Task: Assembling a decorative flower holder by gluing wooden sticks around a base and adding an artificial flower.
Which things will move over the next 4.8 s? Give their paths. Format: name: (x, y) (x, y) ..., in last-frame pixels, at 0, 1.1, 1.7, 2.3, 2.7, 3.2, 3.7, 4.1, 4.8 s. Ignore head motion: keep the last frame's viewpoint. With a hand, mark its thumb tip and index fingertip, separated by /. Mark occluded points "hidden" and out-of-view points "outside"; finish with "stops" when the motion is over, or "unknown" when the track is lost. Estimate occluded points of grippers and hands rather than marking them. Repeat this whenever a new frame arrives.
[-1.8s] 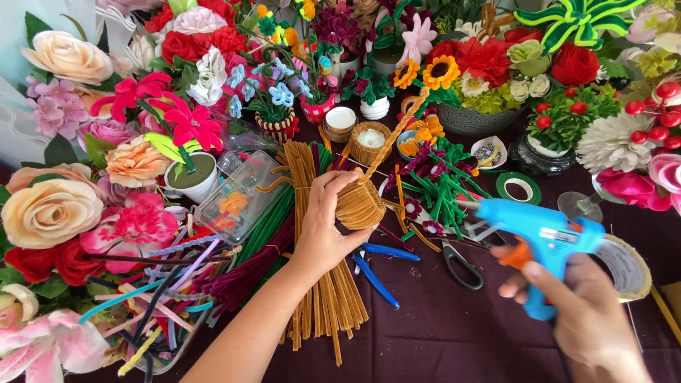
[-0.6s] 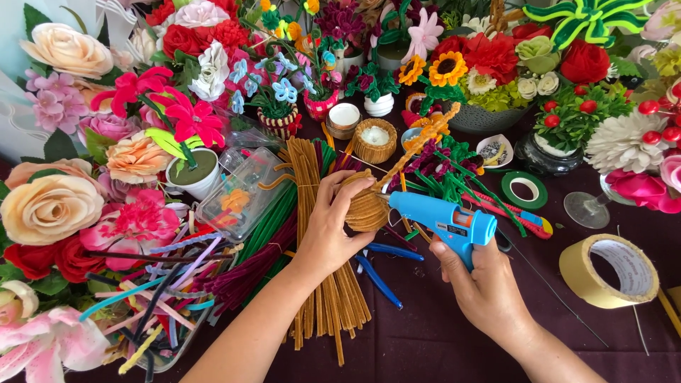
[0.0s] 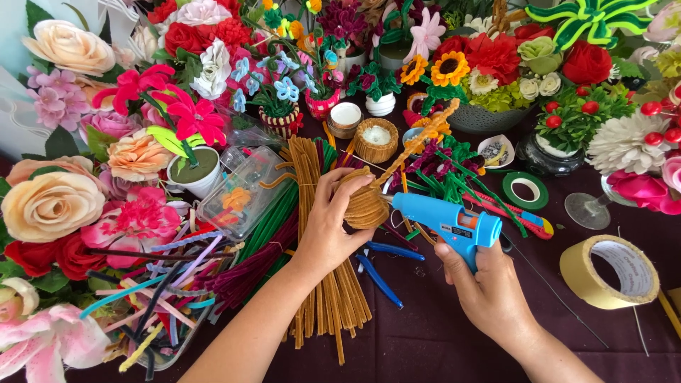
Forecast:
small brown pipe-cleaner basket: (365, 204) (365, 204) (362, 202) (361, 201) (360, 201) (359, 201) (357, 198) stops
left hand: (376, 227)/(369, 179) (377, 227)/(368, 178) (375, 222)/(360, 175) (376, 221)/(358, 173) (378, 223)/(355, 171) (378, 221)/(354, 171) (377, 220)/(349, 169) (377, 218)/(347, 168) (377, 216)/(342, 164)

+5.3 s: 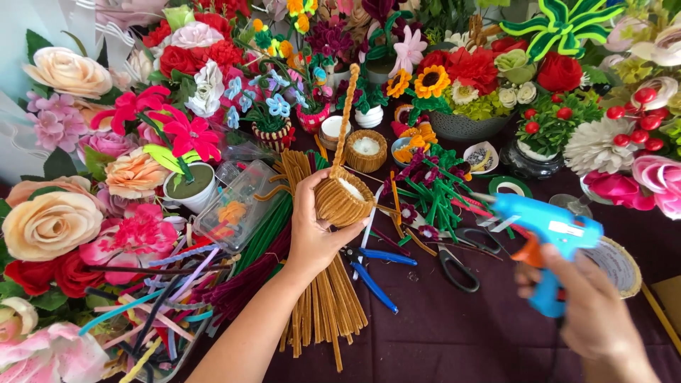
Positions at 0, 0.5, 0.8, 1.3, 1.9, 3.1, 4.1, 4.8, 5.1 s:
small brown pipe-cleaner basket: (344, 199) (348, 203) (350, 205) (353, 210) (336, 200) (350, 202) (362, 213) (347, 201) (346, 200)
blue hot glue gun: (548, 232) (625, 252) (609, 252) (618, 254) stops
left hand: (364, 221)/(330, 173) (366, 225)/(335, 177) (365, 227)/(338, 180) (368, 232)/(356, 190) (356, 216)/(328, 175) (371, 224)/(332, 175) (382, 245)/(374, 207) (372, 221)/(354, 181) (371, 218)/(353, 181)
right hand: (549, 250)/(530, 245) (615, 256)/(643, 301) (635, 247)/(633, 266) (451, 150)/(398, 143) (385, 227)/(375, 223) (389, 231)/(373, 222) (390, 232)/(387, 214) (399, 227)/(399, 221) (403, 224)/(401, 224)

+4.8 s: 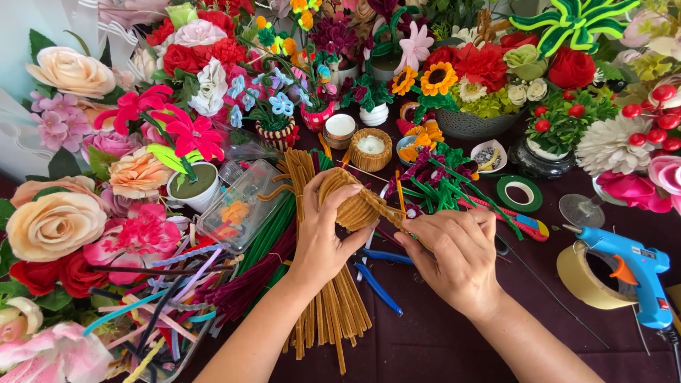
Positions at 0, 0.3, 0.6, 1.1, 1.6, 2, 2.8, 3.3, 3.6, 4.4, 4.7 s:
small brown pipe-cleaner basket: (349, 202) (348, 201) (347, 200) (350, 202) (358, 207) (359, 208) (376, 227) (384, 240) (387, 247) (388, 262) (386, 248)
left hand: (375, 222)/(357, 182) (374, 219)/(355, 181) (374, 220)/(356, 183) (376, 220)/(356, 181) (381, 229)/(361, 185) (380, 230)/(361, 187) (390, 253)/(383, 196) (397, 271)/(393, 213) (395, 281)/(398, 220) (399, 297)/(404, 238) (398, 279)/(400, 204)
right hand: (403, 229)/(402, 222) (406, 226)/(405, 226) (408, 226)/(401, 229) (409, 221)/(403, 222) (411, 217)/(407, 218) (412, 217)/(414, 222) (403, 226)/(406, 226) (415, 221)/(401, 214) (412, 225)/(404, 222) (409, 217)/(407, 226) (463, 230)/(465, 197)

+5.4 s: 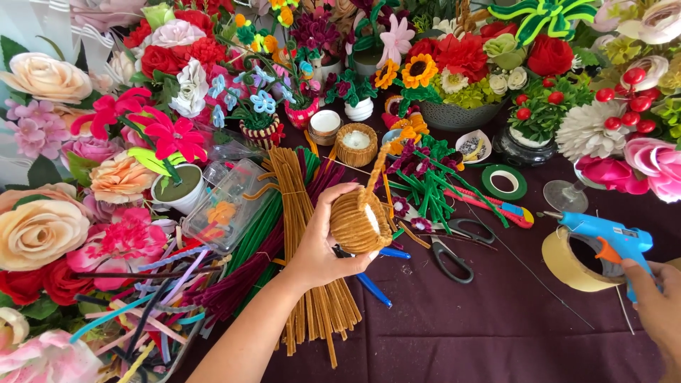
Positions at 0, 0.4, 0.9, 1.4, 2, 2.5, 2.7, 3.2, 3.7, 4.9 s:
small brown pipe-cleaner basket: (360, 220) (355, 218) (358, 221) (356, 222) (354, 221) (351, 220) (353, 220) (352, 219) (349, 218) (347, 215)
blue hot glue gun: (615, 239) (612, 245) (482, 227) (443, 240) (438, 238) (439, 241) (439, 237) (440, 240) (442, 247) (443, 253)
left hand: (372, 254)/(356, 189) (366, 247)/(342, 186) (370, 249)/(356, 203) (371, 247)/(357, 204) (370, 248)/(356, 204) (369, 245)/(356, 203) (369, 247)/(358, 205) (368, 245)/(356, 203) (368, 244)/(354, 202) (365, 240)/(349, 198)
right hand: (628, 260)/(634, 264) (611, 288)/(590, 260) (475, 270)/(461, 251) (440, 280)/(447, 238) (436, 277)/(441, 233) (439, 280)/(441, 244) (439, 276)/(441, 234) (439, 279)/(440, 248) (444, 287)/(451, 239) (447, 293)/(458, 245)

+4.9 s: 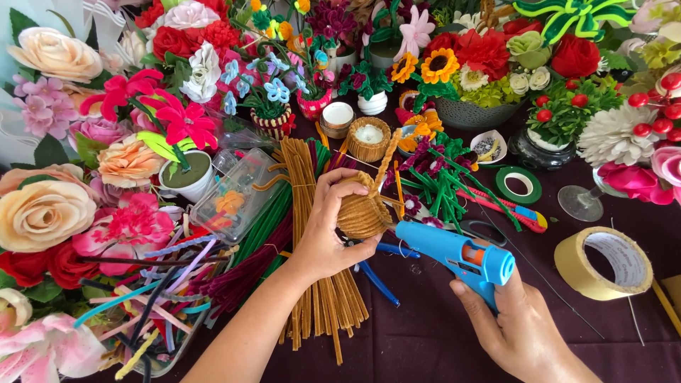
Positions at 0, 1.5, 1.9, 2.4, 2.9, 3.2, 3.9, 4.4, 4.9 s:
small brown pipe-cleaner basket: (362, 210) (366, 211) (366, 211) (368, 218) (350, 200) stops
blue hot glue gun: (461, 253) (634, 250) (619, 245) (630, 251) stops
left hand: (379, 236)/(365, 192) (381, 236)/(365, 192) (382, 238)/(368, 192) (384, 245)/(384, 208) (369, 219)/(351, 185) (374, 222)/(314, 173) (374, 232)/(317, 176) (372, 235)/(318, 178) (376, 229)/(321, 167)
right hand: (460, 293)/(473, 245) (636, 256)/(641, 306) (643, 240)/(646, 275) (430, 192)/(392, 175) (400, 226)/(390, 222) (392, 236)/(386, 223) (398, 243)/(382, 227) (402, 242)/(383, 227) (403, 235)/(383, 218)

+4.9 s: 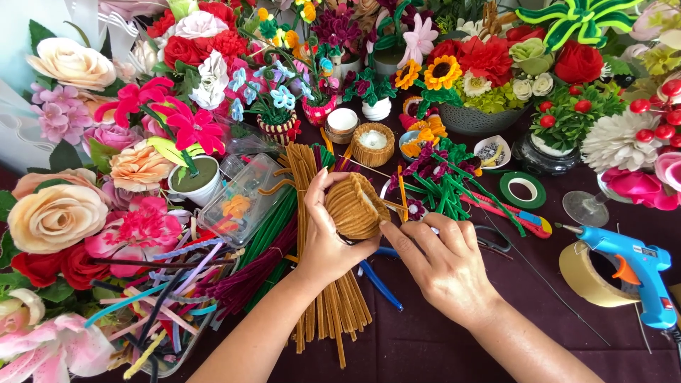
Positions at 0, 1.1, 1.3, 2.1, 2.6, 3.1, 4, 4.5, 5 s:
small brown pipe-cleaner basket: (355, 207) (368, 216) (369, 219) (373, 218) (360, 210) (354, 208) (361, 215) (364, 219) (365, 221)
blue-handled cutting pliers: (376, 267) (376, 267) (376, 267) (376, 267) (376, 267) (372, 265) (410, 221) stops
left hand: (380, 233)/(326, 172) (389, 246)/(367, 183) (391, 251)/(367, 184) (395, 245)/(391, 202) (379, 227)/(371, 191) (366, 216)/(361, 184) (384, 233)/(375, 196) (385, 238)/(380, 200) (386, 241)/(383, 201)
right hand: (407, 239)/(387, 223) (408, 226)/(397, 219) (406, 224)/(398, 222) (407, 225)/(401, 225) (397, 247)/(400, 223) (377, 293)/(384, 241) (400, 229)/(410, 193) (399, 227)/(412, 196) (398, 228)/(410, 208)

